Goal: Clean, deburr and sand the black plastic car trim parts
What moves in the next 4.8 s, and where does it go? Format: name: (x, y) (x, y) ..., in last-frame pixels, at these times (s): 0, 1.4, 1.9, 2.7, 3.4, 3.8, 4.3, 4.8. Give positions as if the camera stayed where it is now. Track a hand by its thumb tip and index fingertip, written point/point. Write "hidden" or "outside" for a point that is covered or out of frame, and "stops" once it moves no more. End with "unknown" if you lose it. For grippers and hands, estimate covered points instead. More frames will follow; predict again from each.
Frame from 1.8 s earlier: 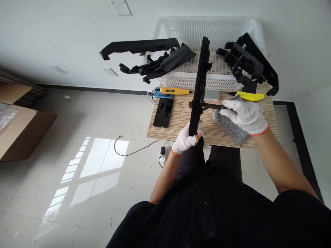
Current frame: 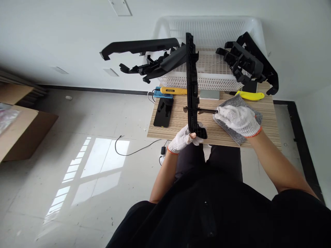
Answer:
black caliper: (209, 111) (208, 111) (207, 115) (208, 115) (229, 112) (222, 116) (224, 114) (226, 112)
left hand: (197, 134)/(200, 127) (190, 126)/(198, 121) (190, 127)/(198, 123) (192, 127)/(198, 124) (196, 131)/(200, 126) unknown
right hand: (215, 117)/(217, 109) (214, 116)/(211, 108) (215, 121)/(210, 112) (215, 121)/(215, 113) (237, 116)/(236, 111) unknown

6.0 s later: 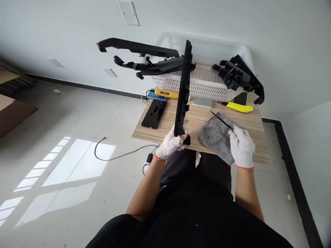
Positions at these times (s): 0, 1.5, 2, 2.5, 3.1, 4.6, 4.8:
long black plastic trim part: (184, 90) (181, 96) (178, 92) (183, 87) (187, 88) stops
black caliper: (225, 123) (238, 122) stops
yellow utility knife: (238, 107) (237, 117) (211, 140) (210, 142) (208, 144) (209, 144) (212, 141)
left hand: (189, 133)/(186, 120) (183, 125)/(190, 123) (180, 124)/(185, 120) (191, 138)/(187, 120) (185, 130)/(185, 121) (181, 126)/(185, 121) unknown
right hand: (231, 132)/(231, 125) (233, 124)/(232, 117) (210, 146)/(212, 136) unknown

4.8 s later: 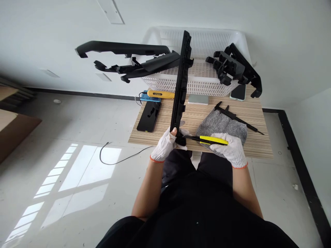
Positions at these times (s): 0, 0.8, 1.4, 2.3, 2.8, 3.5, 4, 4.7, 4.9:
long black plastic trim part: (179, 86) (172, 91) (172, 97) (170, 103) (179, 110) (177, 113) stops
yellow utility knife: (209, 140) (207, 141) (206, 143) (208, 141) (207, 145) (205, 144) (206, 145) (204, 147) (204, 147)
right hand: (208, 146)/(209, 136) (207, 148)/(207, 138) (207, 149)/(207, 139) (207, 149)/(207, 139) (206, 151)/(206, 139) stops

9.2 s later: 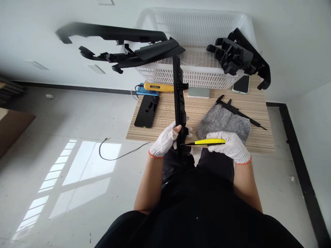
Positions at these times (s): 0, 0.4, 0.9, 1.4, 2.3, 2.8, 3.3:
left hand: (182, 124)/(185, 117) (182, 124)/(185, 117) (182, 124)/(185, 117) (182, 124)/(186, 117) (183, 126)/(187, 118) (184, 126)/(186, 117) (189, 129)/(187, 117)

